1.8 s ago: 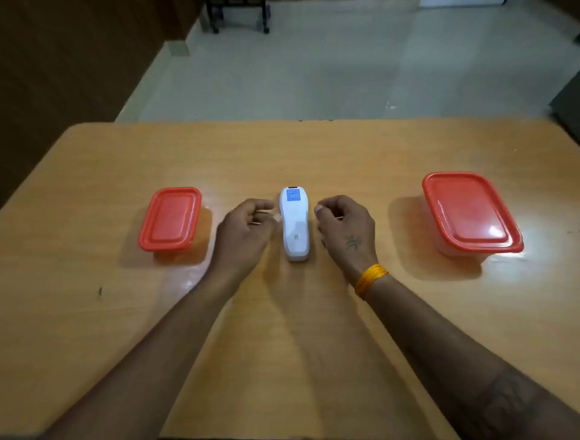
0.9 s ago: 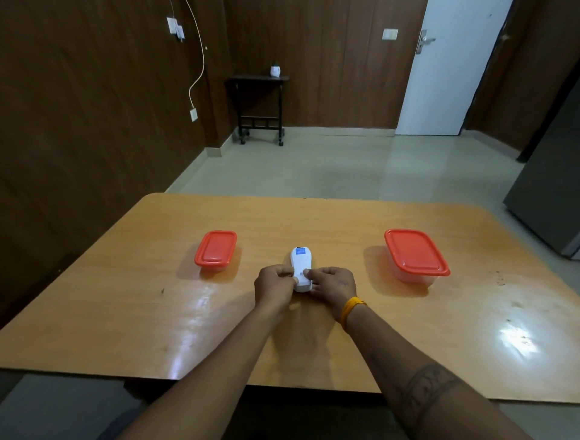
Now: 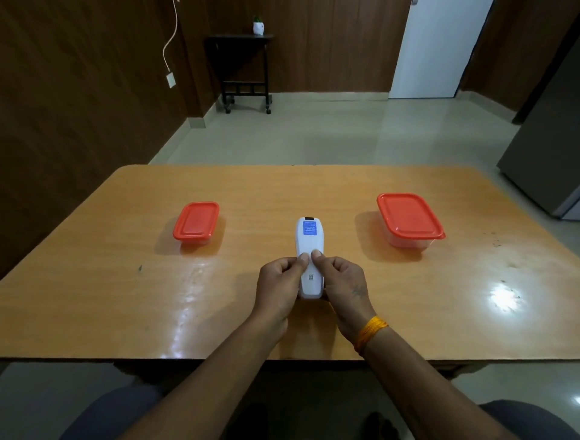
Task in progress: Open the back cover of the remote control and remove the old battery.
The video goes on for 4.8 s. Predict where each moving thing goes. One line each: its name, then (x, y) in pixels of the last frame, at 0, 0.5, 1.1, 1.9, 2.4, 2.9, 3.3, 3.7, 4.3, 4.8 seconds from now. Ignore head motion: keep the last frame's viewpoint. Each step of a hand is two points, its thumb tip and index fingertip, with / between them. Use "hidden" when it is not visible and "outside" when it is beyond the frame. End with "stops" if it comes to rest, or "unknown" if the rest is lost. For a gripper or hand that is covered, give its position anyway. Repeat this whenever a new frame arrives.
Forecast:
white remote control: (310, 255) (305, 261) (293, 258) (287, 267) (288, 275) (284, 277) stops
white battery cover: (311, 280) (307, 285) (306, 276) (331, 273) (337, 276) stops
red battery: hidden hidden hidden (295, 283) (292, 286) (285, 292) (286, 290) (288, 288) (283, 286) (279, 284)
red battery: hidden hidden hidden (300, 281) (296, 285) (289, 291) stops
left hand: (305, 254)/(310, 262) (301, 260)/(304, 263) (293, 257)/(294, 265) (285, 260)/(286, 265) (284, 270)/(287, 276) (288, 282)/(278, 273) (277, 282)/(278, 275) (284, 278)/(279, 276) (284, 283)/(284, 276) (276, 273)/(280, 269)
right hand: (313, 253)/(311, 274) (309, 260)/(304, 272) (293, 277)/(307, 267) (321, 273)/(339, 270) (297, 277)/(296, 279) (291, 279)/(291, 285) (295, 281)/(295, 269) (295, 281)/(294, 269) (292, 279)/(293, 268) (290, 287)/(286, 281)

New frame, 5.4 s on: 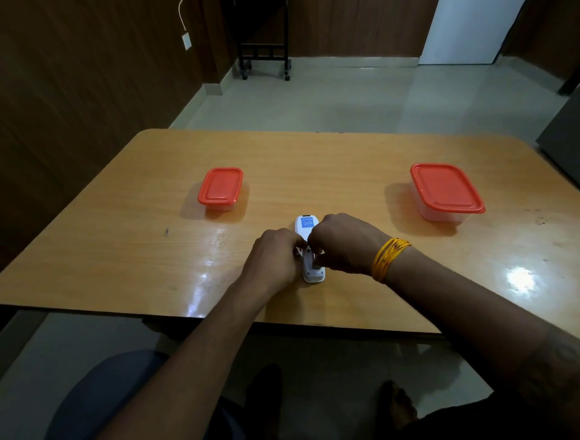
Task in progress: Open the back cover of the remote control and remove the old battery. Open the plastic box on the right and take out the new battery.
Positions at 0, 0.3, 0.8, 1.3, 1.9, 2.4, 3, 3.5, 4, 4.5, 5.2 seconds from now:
red battery: (319, 260) (321, 260) (324, 261) (340, 252) (429, 264) (431, 266) stops
large clear plastic box: (442, 208) (442, 208) (442, 208) (442, 208) (442, 208) (442, 208) (446, 209) (442, 207) (383, 216) (327, 233) (318, 227)
large red lid: (447, 188) (447, 188) (447, 188) (447, 188) (447, 188) (447, 188) (450, 187) (447, 186) (394, 195) (346, 212) (330, 205)
left hand: (302, 255)/(308, 248) (297, 256)/(299, 261) (301, 254)/(306, 241) (323, 243)/(325, 232) (424, 259)/(421, 267) (422, 257)/(423, 270) (456, 210)/(429, 191) (453, 195)/(421, 176) (427, 225)/(351, 178) (358, 245)/(308, 200) (351, 243)/(295, 194)
right hand: (315, 253)/(316, 245) (316, 260)/(309, 255) (313, 267)/(316, 263) (344, 255)/(343, 255) (430, 265)/(439, 274) (432, 257)/(441, 265) (497, 225)/(498, 210) (484, 213)/(480, 200) (418, 216)/(413, 206) (351, 234)/(344, 217) (362, 220)/(354, 204)

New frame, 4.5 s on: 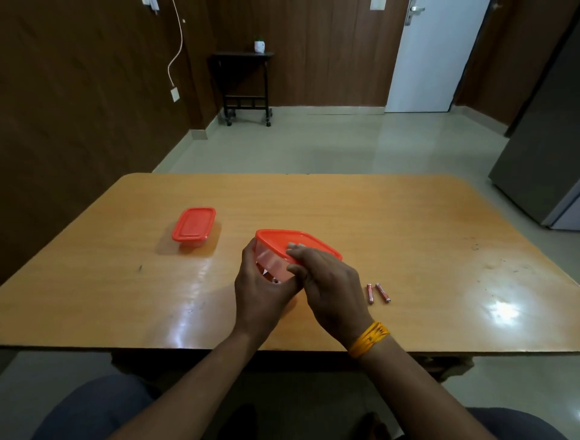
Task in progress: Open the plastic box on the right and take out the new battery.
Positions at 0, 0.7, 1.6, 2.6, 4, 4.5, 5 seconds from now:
red battery: (370, 294) (370, 294) (370, 294) (370, 294) (373, 246) stops
red battery: (383, 293) (383, 293) (383, 293) (383, 293) (393, 238) (390, 240) (387, 241)
large clear plastic box: (282, 263) (272, 258) (321, 250) (390, 234) (403, 234) stops
large red lid: (297, 244) (280, 238) (396, 238) (444, 268) (462, 262) stops
left hand: (306, 272)/(264, 235) (298, 270)/(253, 230) (339, 263)/(283, 225) (394, 252)/(337, 235) (372, 250)/(366, 258) (365, 237)/(365, 233) (391, 220)/(387, 221)
right hand: (295, 262)/(292, 248) (304, 250)/(301, 237) (424, 230)/(420, 231) (454, 264)/(461, 272) (393, 238)/(393, 247) (387, 236)/(389, 234) (409, 230)/(408, 235)

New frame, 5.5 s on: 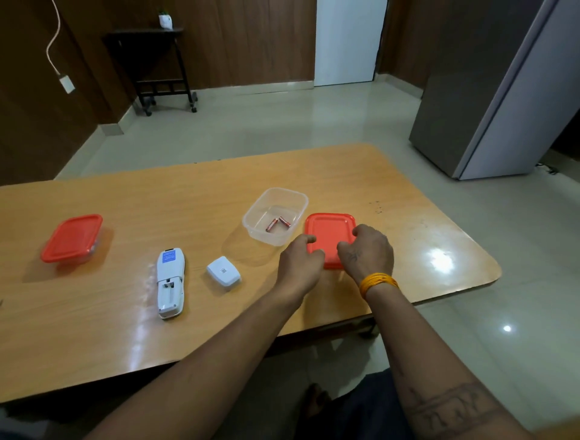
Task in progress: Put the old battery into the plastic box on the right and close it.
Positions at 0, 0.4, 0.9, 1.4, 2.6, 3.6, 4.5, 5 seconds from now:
large clear plastic box: (275, 217) (275, 217) (275, 217) (275, 217) (262, 223) (270, 241) (281, 243) (319, 217)
large red lid: (330, 239) (340, 230) (300, 200) (281, 193) (270, 207) (275, 227) (284, 231) (318, 201)
left hand: (319, 248)/(313, 232) (321, 243)/(319, 237) (284, 203)/(295, 211) (259, 181)/(258, 179) (246, 191)/(242, 212) (248, 203)/(256, 233) (255, 219)/(252, 230) (293, 198)/(297, 201)
right hand: (344, 241)/(355, 235) (349, 235)/(351, 233) (288, 221)/(294, 218) (304, 197)/(308, 202) (289, 203)/(295, 202) (297, 189)/(287, 226) (302, 186)/(299, 219) (343, 195)/(344, 202)

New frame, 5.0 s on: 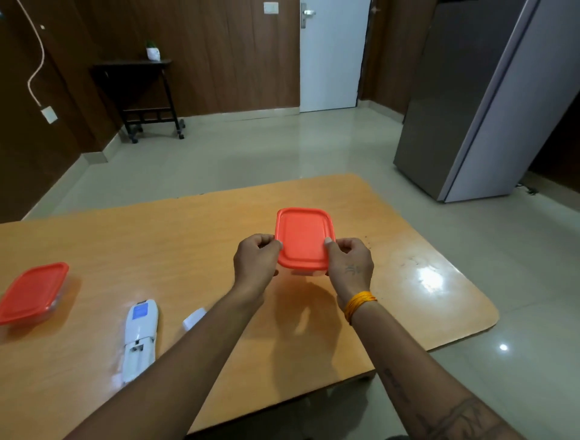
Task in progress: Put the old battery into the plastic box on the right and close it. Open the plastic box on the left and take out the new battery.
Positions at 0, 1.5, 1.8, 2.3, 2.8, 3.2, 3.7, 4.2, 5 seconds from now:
large clear plastic box: (305, 260) (349, 184) (347, 184) (347, 184) (347, 184) hidden hidden hidden hidden
large red lid: (304, 239) (348, 175) (345, 169) stops
small clear plastic box: (36, 308) (36, 308) (36, 308) (36, 308) (36, 308) (25, 314) (11, 314) outside outside
small red lid: (32, 292) (32, 292) (32, 292) (32, 292) (32, 292) (23, 294) (16, 294) outside outside
left hand: (277, 242)/(281, 245) (338, 174)/(326, 173) (300, 192)/(301, 193) (145, 266)/(158, 265) outside outside outside outside outside
right hand: (330, 237)/(331, 243) (366, 182)/(365, 178) (332, 199)/(326, 203) (197, 262)/(189, 269) (64, 302)/(60, 310) (48, 316)/(47, 290) (23, 306)/(28, 295) outside outside

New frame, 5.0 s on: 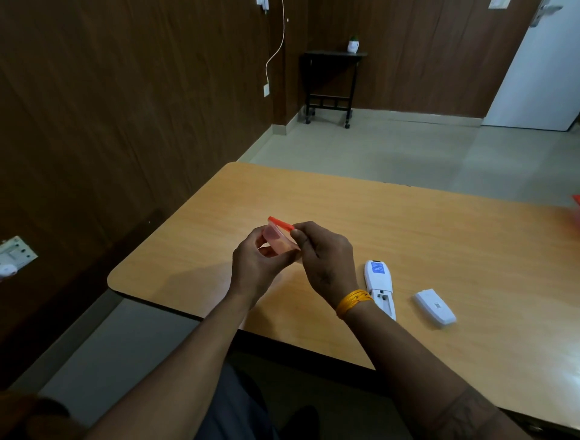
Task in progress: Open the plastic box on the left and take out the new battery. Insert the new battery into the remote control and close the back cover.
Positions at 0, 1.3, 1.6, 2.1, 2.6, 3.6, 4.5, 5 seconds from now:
small clear plastic box: (279, 240) (263, 250) (259, 254) stops
small red lid: (284, 225) (320, 249) (315, 261) (315, 267) stops
blue battery: hidden (271, 247) (272, 247) (271, 247) (264, 244) (251, 236) (243, 224) (327, 255)
blue battery: hidden hidden hidden (275, 258) hidden hidden (256, 241) (357, 261)
left hand: (296, 250)/(273, 227) (274, 258)/(250, 243) (269, 270)/(233, 257) (258, 237)/(251, 230) (268, 249)/(266, 247) (245, 239)/(249, 236) (243, 228)/(242, 225) (322, 260)/(331, 249)
right hand: (298, 230)/(293, 229) (338, 234)/(337, 233) (332, 242)/(334, 240) (286, 239)/(285, 232) (285, 247)/(273, 247) (271, 248)/(264, 251) (259, 241)/(262, 241) (359, 265)/(354, 257)

